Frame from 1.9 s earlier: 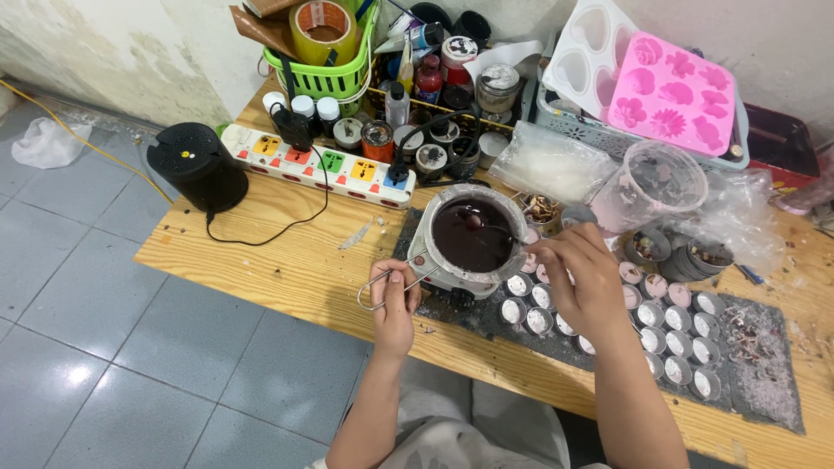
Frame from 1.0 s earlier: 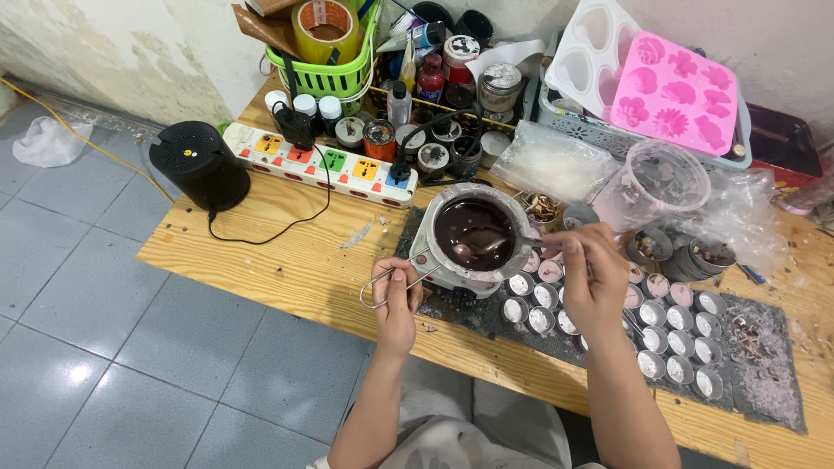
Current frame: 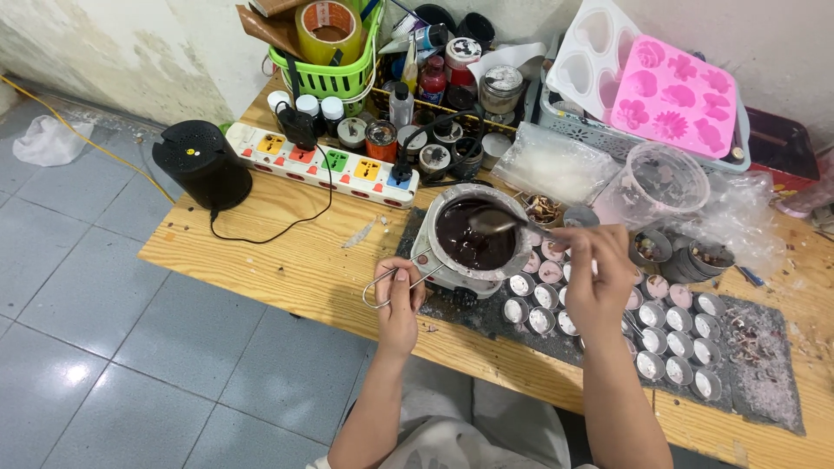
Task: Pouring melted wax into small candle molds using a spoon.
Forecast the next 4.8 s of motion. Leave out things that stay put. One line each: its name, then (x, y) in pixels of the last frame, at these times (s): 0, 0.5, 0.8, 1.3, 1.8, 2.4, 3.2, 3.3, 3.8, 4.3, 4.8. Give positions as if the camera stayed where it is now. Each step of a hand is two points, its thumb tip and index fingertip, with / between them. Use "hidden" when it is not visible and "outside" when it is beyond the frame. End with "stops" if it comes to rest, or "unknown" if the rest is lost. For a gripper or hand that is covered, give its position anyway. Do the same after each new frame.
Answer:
metal spoon: (524, 225) (503, 236) (516, 231) (522, 249) (510, 247) (503, 237) (505, 250) (505, 249) (520, 251) stops
left hand: (403, 271)/(413, 270) (403, 272)/(413, 270) (405, 271)/(415, 270) (405, 271)/(414, 269) (404, 270)/(414, 268) (405, 271)/(414, 269) (407, 270)/(415, 266) (407, 270)/(415, 266) (406, 270)/(414, 267) (415, 279)/(419, 278) (421, 283)/(421, 281)
right hand: (582, 229)/(563, 227) (552, 230)/(534, 228) (581, 223)/(560, 223) (554, 241)/(536, 241) (576, 231)/(550, 237) (568, 244)/(545, 244) (579, 271)/(558, 270) (579, 272)/(558, 271) (564, 251)/(549, 248) (631, 277)/(636, 270) (615, 312)/(628, 306)

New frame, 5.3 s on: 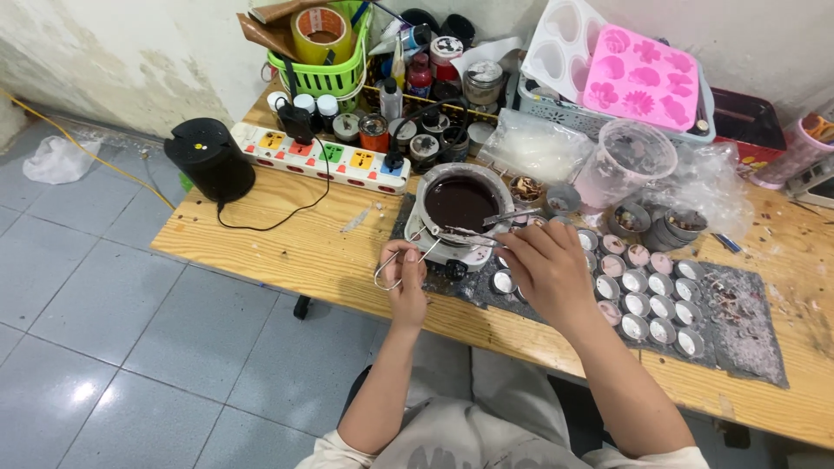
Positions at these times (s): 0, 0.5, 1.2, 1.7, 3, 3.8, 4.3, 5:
metal spoon: (508, 216) (508, 216) (508, 216) (508, 216) (508, 216) (491, 201) (501, 196) (491, 202)
metal tweezers: (480, 237) (510, 228) (748, 301) (776, 310) (610, 248) hidden hidden hidden
right hand: (501, 250)/(503, 234) (527, 239)/(526, 235) (737, 305)/(736, 306) (774, 305)/(777, 306) (508, 204)/(501, 192) (527, 170)/(508, 180) (515, 194)/(508, 188) (539, 167)/(520, 178)

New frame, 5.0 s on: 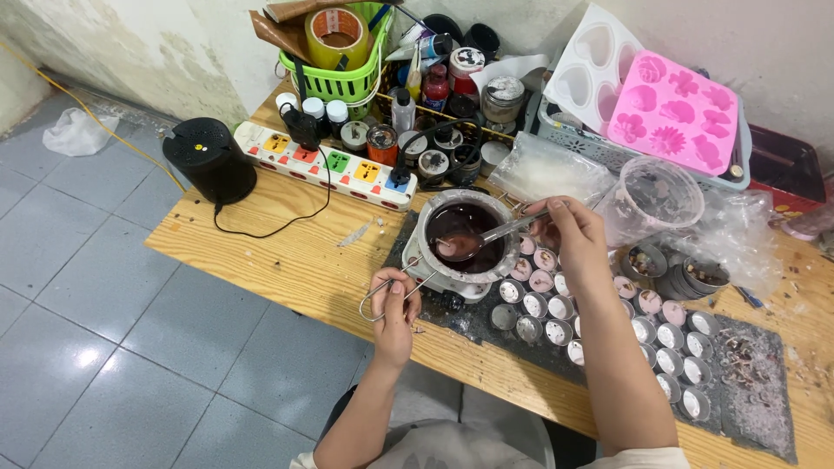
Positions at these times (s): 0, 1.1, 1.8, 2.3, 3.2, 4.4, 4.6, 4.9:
metal spoon: (498, 232) (504, 224) (505, 220) (498, 233) (513, 243) (510, 258) stops
right hand: (553, 203)/(531, 212) (523, 228)/(517, 226) (520, 228)/(513, 221) (548, 202)/(527, 213) (559, 225)/(541, 229) (538, 269)/(529, 266) (536, 275)/(529, 270) (535, 281)/(528, 272)

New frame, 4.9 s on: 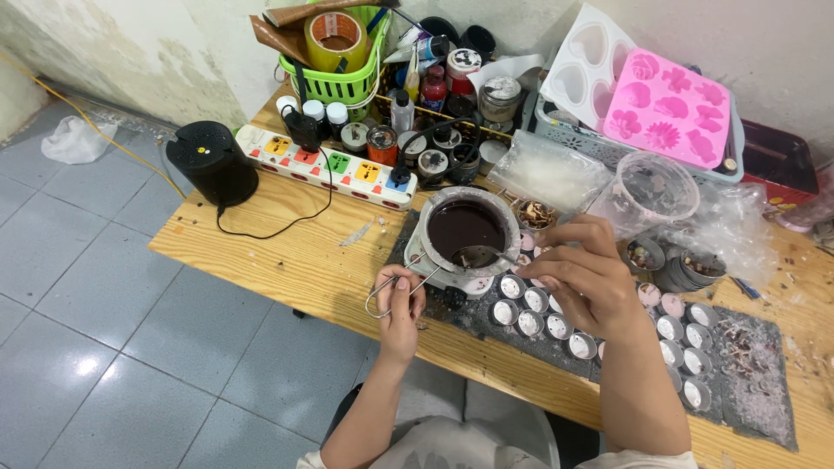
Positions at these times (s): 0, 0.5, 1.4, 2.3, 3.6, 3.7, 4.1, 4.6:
metal spoon: (511, 259) (513, 258) (735, 295) (630, 277) (517, 239) (515, 241) (511, 248) (513, 234)
right hand: (533, 275)/(525, 266) (531, 272)/(527, 265) (833, 346)/(785, 339) (716, 317)/(691, 306) (534, 244)/(528, 233) (541, 242)/(531, 239) (567, 229)/(544, 236) (531, 236)/(523, 230)

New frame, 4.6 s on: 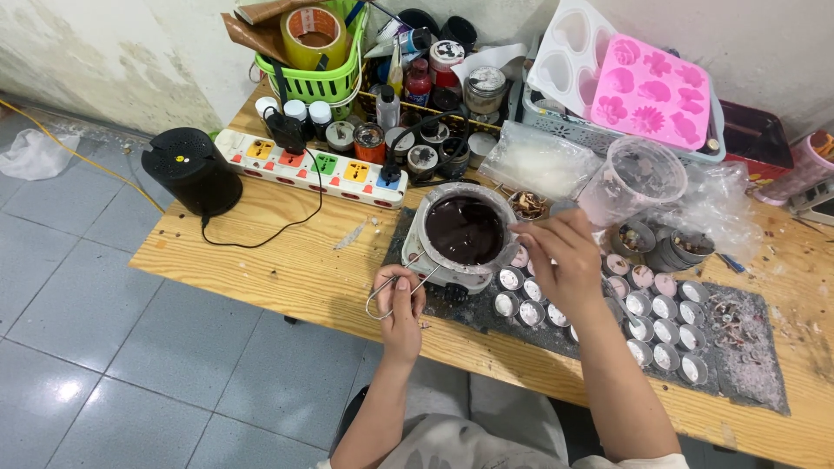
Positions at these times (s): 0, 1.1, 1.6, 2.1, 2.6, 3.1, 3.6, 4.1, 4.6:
metal spoon: (506, 228) (495, 218) (509, 215) (516, 244) (513, 231) (498, 222) (517, 225) stops
tealight tin with pink wax: (539, 265) (539, 265) (539, 265) (539, 265) (539, 265) (539, 265) (539, 265) (542, 265) (573, 200)
right hand: (525, 230)/(517, 224) (515, 219)/(506, 215) (568, 204)/(549, 206) (552, 224)/(534, 231) (580, 211)/(555, 218) (513, 227)/(508, 218) (568, 250)/(571, 238) (551, 270)/(555, 264) (591, 206)/(606, 197)

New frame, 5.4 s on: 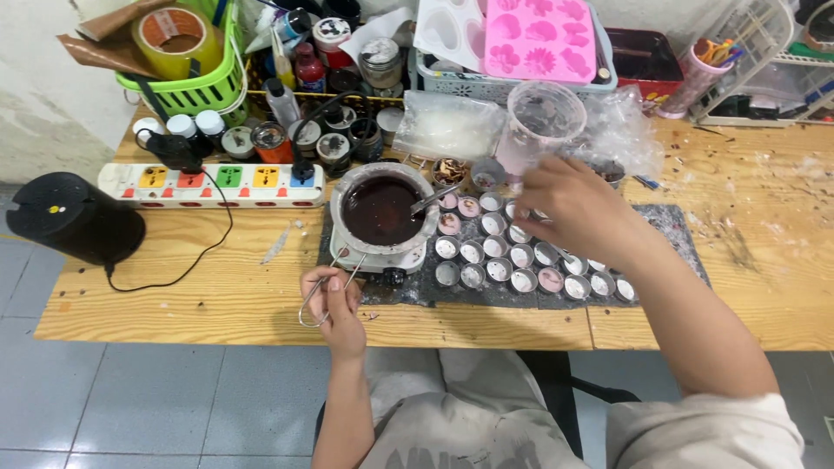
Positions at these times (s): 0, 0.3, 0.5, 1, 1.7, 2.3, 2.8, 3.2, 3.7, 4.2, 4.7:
metal tweezers: (547, 243) (547, 243) (547, 243) (547, 243) (547, 243) (547, 243) (547, 243) (547, 243) (547, 232) (658, 233) (646, 244)
tealight tin with pink wax: (550, 280) (550, 280) (548, 275) (549, 273) (541, 235) (393, 213) stops
left hand: (337, 277)/(336, 276) (337, 278)/(337, 275) (336, 277)/(337, 274) (337, 276)/(338, 274) (339, 277)/(341, 273) (338, 275)/(336, 267) (348, 276)/(327, 262) (366, 298)/(326, 283) (530, 283)/(529, 273) (556, 284)/(557, 263) (582, 299)/(576, 268)
right hand: (514, 227)/(512, 212) (568, 283)/(569, 279) (564, 281)/(574, 281) (551, 276)/(555, 269) (541, 245)/(540, 230) (409, 207)/(412, 213) (573, 279)/(582, 266) (576, 295)/(583, 288) (553, 247)/(565, 238) (658, 253)/(665, 253) (624, 286)/(636, 276)

